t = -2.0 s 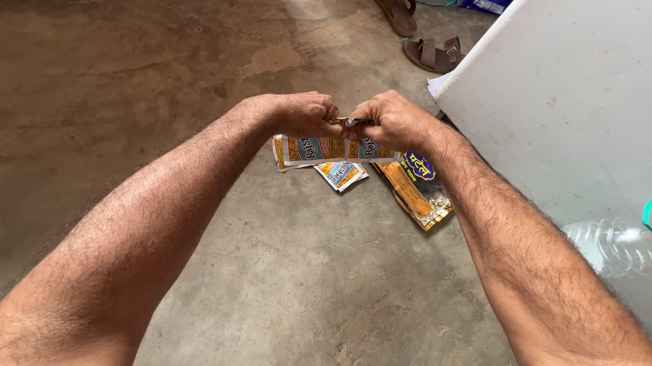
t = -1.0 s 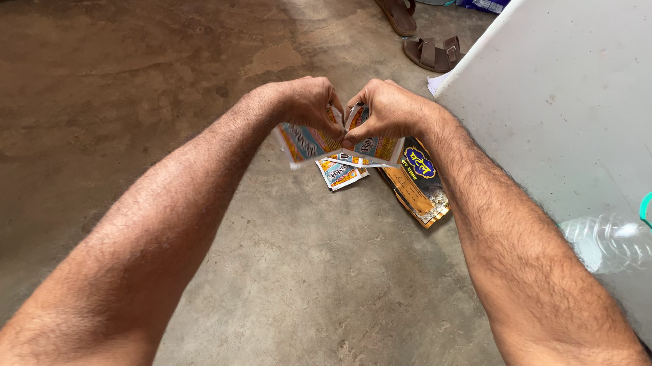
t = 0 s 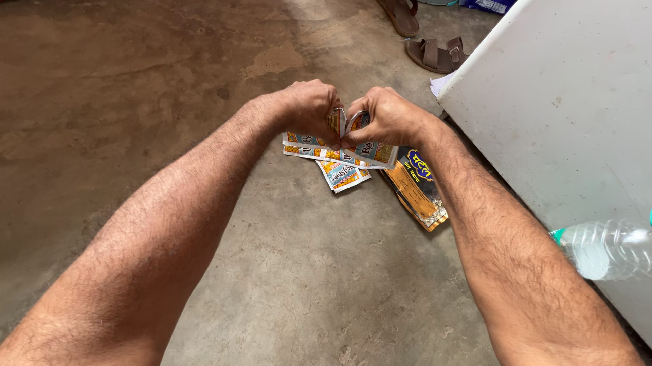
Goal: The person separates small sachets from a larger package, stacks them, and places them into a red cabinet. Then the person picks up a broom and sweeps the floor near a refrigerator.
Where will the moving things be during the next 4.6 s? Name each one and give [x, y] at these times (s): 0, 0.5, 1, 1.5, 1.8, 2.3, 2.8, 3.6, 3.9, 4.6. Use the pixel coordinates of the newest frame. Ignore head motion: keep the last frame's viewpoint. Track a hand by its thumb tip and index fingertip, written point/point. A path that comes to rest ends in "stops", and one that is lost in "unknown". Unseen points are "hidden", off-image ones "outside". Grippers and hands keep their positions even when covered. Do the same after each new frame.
strip of orange and blue Rajshree sachets: [371, 150] [387, 155] [370, 129] [359, 100] [353, 112] [341, 135] [347, 136] [364, 108] [364, 74] [364, 99]
orange and blue Rajshree sachet: [311, 138] [281, 132] [295, 128] stops
left hand: [333, 154]/[331, 132] [308, 141]/[304, 127] [340, 115]/[356, 99] [344, 74]/[334, 45] [315, 94]/[308, 23] [335, 119]/[330, 109] [345, 119]/[345, 114] [355, 77]/[342, 30] [356, 56]/outside [351, 67]/[351, 55]
right hand: [346, 150]/[339, 134] [372, 140]/[374, 136] [349, 93]/[355, 97] [364, 97]/[368, 96] [352, 96]/[351, 97] [346, 113]/[343, 113] [349, 117]/[342, 115] [363, 81]/[363, 75] [376, 36]/[392, 20] [376, 63]/[377, 44]

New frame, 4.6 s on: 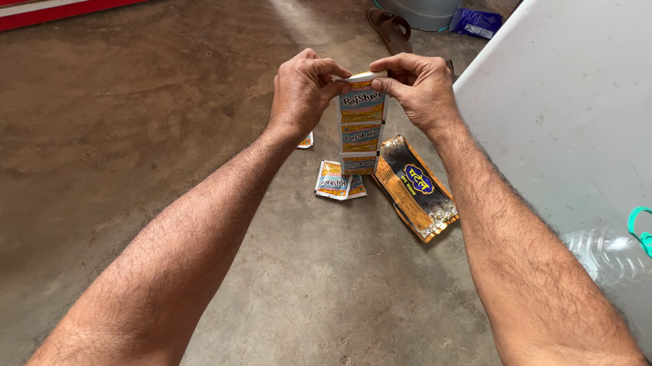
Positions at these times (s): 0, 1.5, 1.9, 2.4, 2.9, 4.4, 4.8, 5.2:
strip of orange and blue Rajshree sachets: [362, 117] [352, 115] [346, 113] [331, 98] [326, 153] [309, 168] stops
left hand: [349, 88]/[349, 77] [340, 67]/[331, 74] [342, 52]/[344, 67] [361, 45]/[353, 52] [342, 136]/[337, 128] [329, 173]/[325, 163] [332, 169]/[332, 160] [336, 177]/[336, 164]
right hand: [372, 85]/[373, 68] [356, 70]/[367, 72] [348, 68]/[373, 70] [371, 61]/[350, 48] [343, 144]/[349, 137] [340, 165]/[341, 155] [339, 164]/[343, 158] [344, 181]/[337, 165]

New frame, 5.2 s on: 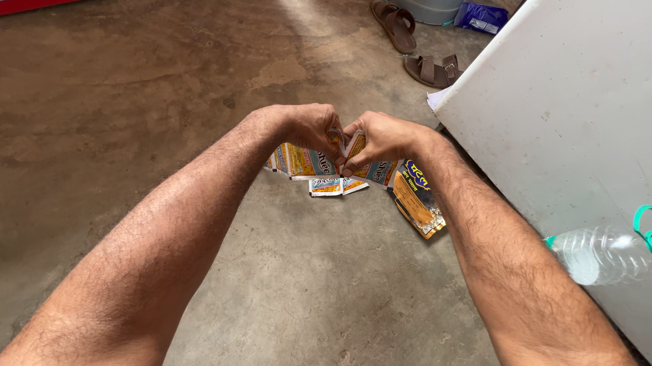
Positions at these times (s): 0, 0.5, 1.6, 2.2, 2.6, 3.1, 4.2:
strip of orange and blue Rajshree sachets: [309, 161] [306, 159] [283, 130] [297, 145] [318, 130] [317, 154] [323, 148]
orange and blue Rajshree sachet: [371, 167] [365, 158] [381, 138] [330, 162] stops
left hand: [338, 170]/[338, 157] [333, 170]/[332, 152] [319, 112]/[311, 108] [342, 103]/[326, 102] [320, 127]/[316, 126] [334, 137]/[334, 130] [347, 123]/[346, 121]
right hand: [347, 174]/[339, 158] [347, 164]/[345, 153] [365, 129]/[366, 128] [332, 125]/[326, 98] [361, 111]/[359, 93] [331, 147]/[331, 125] [349, 127]/[346, 128]

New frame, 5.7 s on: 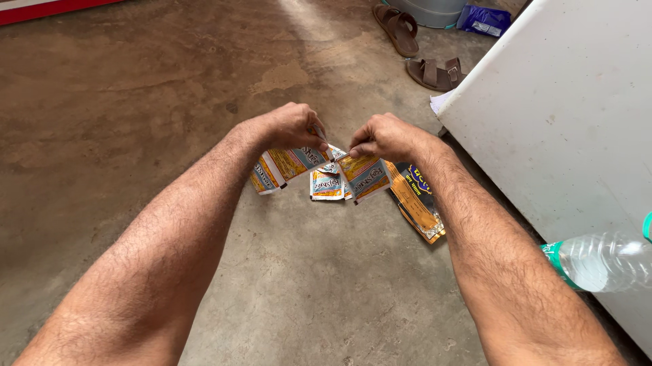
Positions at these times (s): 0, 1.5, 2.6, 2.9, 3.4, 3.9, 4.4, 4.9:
strip of orange and blue Rajshree sachets: [288, 165] [327, 158] [333, 156] [323, 148] [316, 162] [310, 153] [314, 155] [307, 143]
orange and blue Rajshree sachet: [365, 174] hidden hidden hidden hidden [357, 152] stops
orange and blue Rajshree sachet: hidden hidden hidden [368, 153] [365, 158] [364, 152] [366, 144] [368, 137]
left hand: [326, 151]/[324, 142] [335, 148]/[329, 136] [345, 139]/[340, 140] [347, 125]/[347, 119] [337, 165]/[334, 150] [336, 150]/[332, 138] [342, 161]/[333, 136] [338, 143]/[331, 125]
right hand: [352, 155]/[351, 151] [335, 150]/[334, 129] [345, 139]/[345, 135] [350, 133]/[350, 132] [353, 154]/[342, 140] [347, 146]/[346, 141] [358, 148]/[347, 137] [350, 137]/[348, 128]

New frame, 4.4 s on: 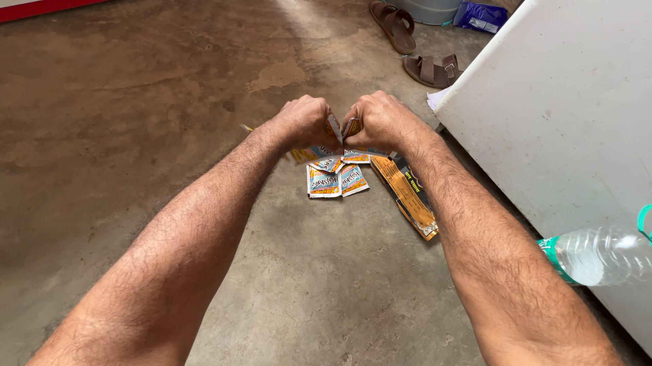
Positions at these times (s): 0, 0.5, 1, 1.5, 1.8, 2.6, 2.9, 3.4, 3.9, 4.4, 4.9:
strip of orange and blue Rajshree sachets: [309, 153] [301, 141] [294, 137] [292, 138] [273, 133] [312, 137] [332, 110] [324, 113] [323, 121] [319, 133] [332, 157]
orange and blue Rajshree sachet: [360, 140] [361, 133] [364, 136] [369, 140] [402, 141] [359, 169] stops
left hand: [337, 157]/[328, 134] [332, 140]/[325, 122] [325, 133]/[318, 117] [322, 133]/[317, 117] [303, 129]/[302, 117] [333, 93]/[317, 98] [328, 110]/[325, 112] [329, 85]/[323, 84] [330, 91]/[330, 88] [334, 107]/[334, 111] [333, 133]/[336, 119]
right hand: [352, 145]/[341, 134] [344, 134]/[342, 125] [343, 134]/[346, 126] [348, 136]/[351, 127] [375, 132]/[379, 124] [334, 117]/[332, 85] [355, 96]/[366, 72] [331, 99]/[330, 86] [334, 96]/[339, 95] [336, 122]/[330, 100] [335, 154]/[336, 141]

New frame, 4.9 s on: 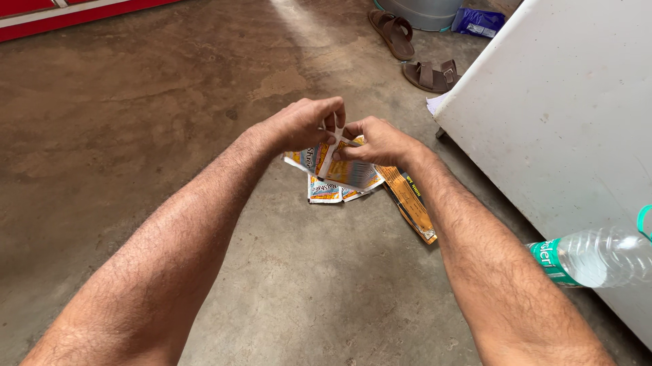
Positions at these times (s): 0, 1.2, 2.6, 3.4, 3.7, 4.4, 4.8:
strip of orange and blue Rajshree sachets: [334, 163] [337, 165] [306, 161] [344, 136] [338, 124] [330, 117] [337, 112]
left hand: [335, 140]/[338, 125] [335, 147]/[336, 150] [327, 155]/[330, 147] [342, 100]/[346, 105] [328, 98]/[336, 100] [304, 70]/[299, 86] [305, 80]/[326, 108]
right hand: [337, 160]/[338, 147] [346, 166]/[349, 156] [352, 157]/[349, 150] [345, 100]/[347, 94] [346, 110]/[365, 100] [323, 111]/[333, 112] [340, 99]/[351, 112]

